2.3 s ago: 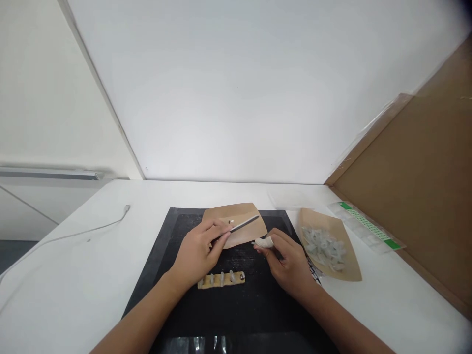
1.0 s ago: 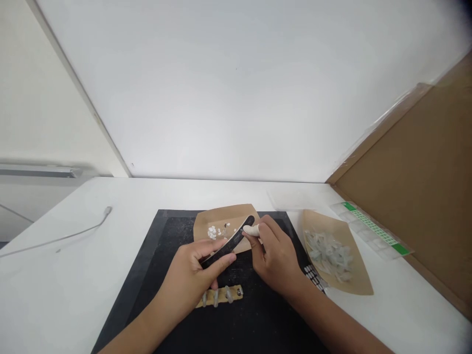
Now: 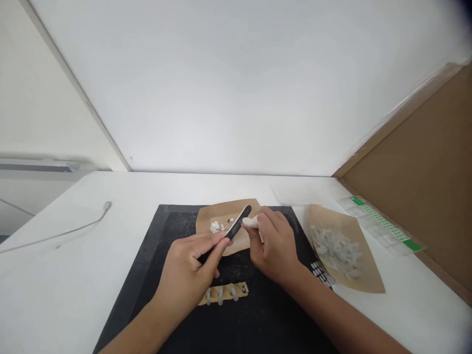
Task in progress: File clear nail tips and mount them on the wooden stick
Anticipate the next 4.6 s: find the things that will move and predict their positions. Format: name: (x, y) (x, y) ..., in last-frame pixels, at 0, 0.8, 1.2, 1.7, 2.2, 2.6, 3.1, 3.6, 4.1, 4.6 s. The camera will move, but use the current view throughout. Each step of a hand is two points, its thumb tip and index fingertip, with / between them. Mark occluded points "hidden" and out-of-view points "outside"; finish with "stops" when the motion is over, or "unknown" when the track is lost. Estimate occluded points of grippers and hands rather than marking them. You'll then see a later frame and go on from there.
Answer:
black nail file: (229, 234) (245, 223) (239, 224) (226, 219) (230, 221) (232, 224) (231, 225) (231, 225) (227, 225) (228, 223)
clear nail tip: (242, 224) (258, 219) (252, 217) (239, 213) (241, 218) (242, 221) (243, 223) (243, 219) (232, 228) (235, 222)
left hand: (227, 241)/(233, 239) (244, 234)/(245, 237) (237, 226)/(233, 247) (229, 225)/(238, 225) (228, 226)/(231, 241) (229, 228)/(229, 244) (231, 231)/(231, 246) (230, 229)/(234, 243) (227, 229)/(231, 241) (227, 229)/(229, 242)
right hand: (249, 223)/(255, 237) (262, 218)/(266, 230) (256, 216)/(261, 228) (248, 211)/(251, 224) (249, 216)/(251, 229) (249, 219)/(250, 229) (250, 219)/(253, 231) (251, 217)/(251, 228) (242, 221)/(243, 232) (244, 221)/(245, 233)

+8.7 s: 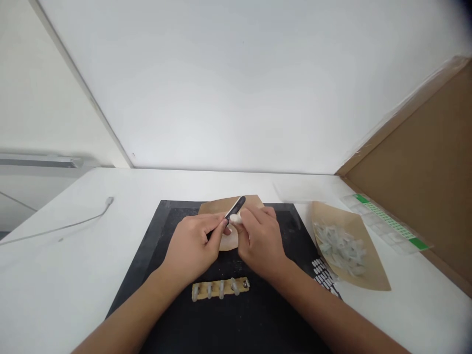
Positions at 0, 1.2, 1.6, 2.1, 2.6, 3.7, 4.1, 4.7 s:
black nail file: (227, 216) (232, 215) (231, 212) (229, 208) (231, 209) (236, 210) (238, 214) (237, 215)
clear nail tip: (229, 220) (253, 203) (250, 204) (240, 215) (240, 218) (241, 220) (247, 216) (244, 215)
left hand: (228, 221)/(231, 235) (231, 220)/(239, 223) (229, 218)/(236, 218) (232, 221)/(236, 216) (235, 221)/(239, 218) (232, 223)/(242, 220) (238, 224)/(238, 206) (239, 223)/(240, 206)
right hand: (244, 213)/(245, 226) (254, 204)/(257, 209) (252, 205)/(256, 210) (241, 216)/(249, 219) (239, 223)/(249, 224) (247, 221)/(245, 225) (249, 218)/(253, 220) (249, 219)/(252, 220)

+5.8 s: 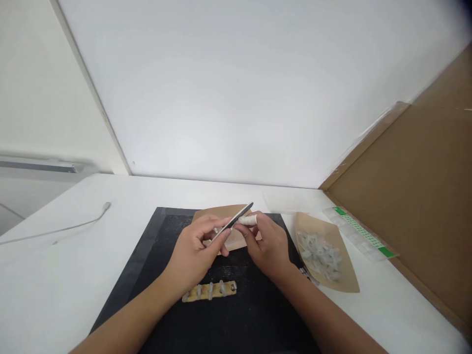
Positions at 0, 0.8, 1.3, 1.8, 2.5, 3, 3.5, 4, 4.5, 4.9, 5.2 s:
black nail file: (230, 224) (228, 223) (227, 222) (227, 225) (222, 223) (223, 223) (225, 223) (220, 219) (180, 208) (172, 229) (172, 229)
clear nail tip: (235, 224) (235, 224) (234, 223) (234, 224) (227, 224) (226, 227) (227, 226) (235, 218) (232, 224) (226, 224) (225, 227)
left hand: (231, 231)/(235, 218) (230, 230)/(232, 216) (230, 229)/(233, 215) (228, 230)/(236, 221) (222, 228)/(232, 220) (222, 228)/(232, 220) (222, 229)/(232, 221) (219, 224)/(222, 215) (183, 209)/(185, 206) (211, 217)/(212, 218) (221, 229)/(226, 234)
right hand: (238, 225)/(243, 226) (236, 230)/(239, 232) (238, 225)/(238, 229) (240, 223)/(243, 230) (237, 220)/(238, 231) (235, 221)/(237, 232) (236, 221)/(238, 233) (237, 219)/(245, 229) (235, 224)/(246, 235) stops

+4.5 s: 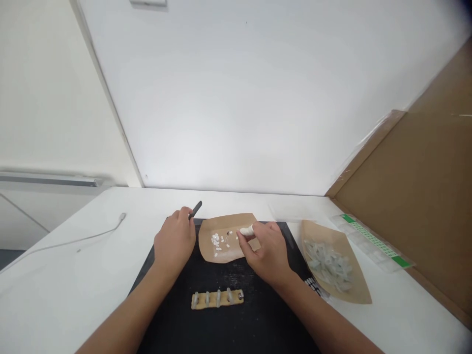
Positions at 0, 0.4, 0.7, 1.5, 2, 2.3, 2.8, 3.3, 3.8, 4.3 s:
black nail file: (189, 217) (181, 237) stops
clear nail tip: (237, 232) (231, 232) (231, 235) (235, 241) (237, 246) (240, 247) (239, 247) (236, 249) (236, 253) (249, 286)
left hand: (191, 218)/(192, 216) (217, 225)/(218, 227) (227, 237)/(232, 242) (232, 236)/(236, 245) (236, 242)/(241, 241) (238, 246)/(239, 242) (238, 247)/(238, 244) (240, 249)/(236, 246) (237, 242)/(236, 247) (222, 235)/(229, 255)
right hand: (240, 232)/(251, 243) (237, 233)/(249, 243) (236, 235)/(248, 244) (237, 239)/(248, 249) (235, 244)/(249, 254) (235, 245)/(249, 254) (233, 250)/(243, 234) (236, 250)/(243, 246) (240, 256)/(255, 257) (247, 306)/(254, 279)

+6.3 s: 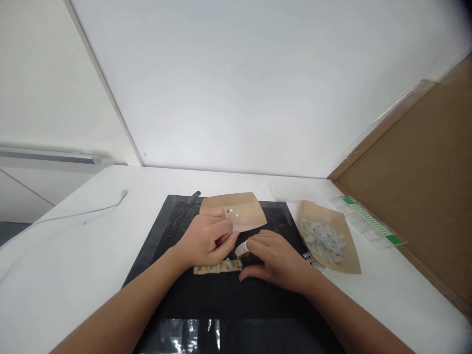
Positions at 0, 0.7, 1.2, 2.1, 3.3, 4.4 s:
left hand: (235, 233)/(221, 245) (234, 229)/(221, 243) (243, 248)/(231, 248) (245, 276)/(242, 266) (244, 279)/(234, 267) (241, 238)/(227, 245)
right hand: (238, 282)/(251, 262) (240, 281)/(246, 259) (246, 253)/(255, 248) (253, 252)/(261, 248) (241, 263)/(245, 252) (243, 281)/(239, 252)

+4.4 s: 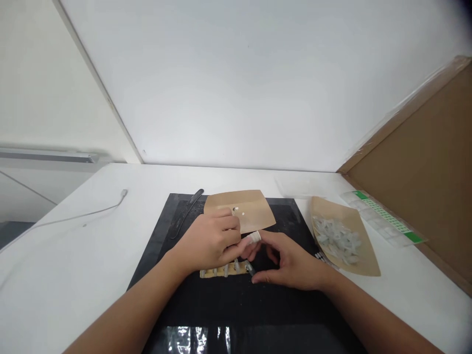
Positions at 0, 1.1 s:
left hand: (249, 241)/(234, 248) (237, 247)/(228, 254)

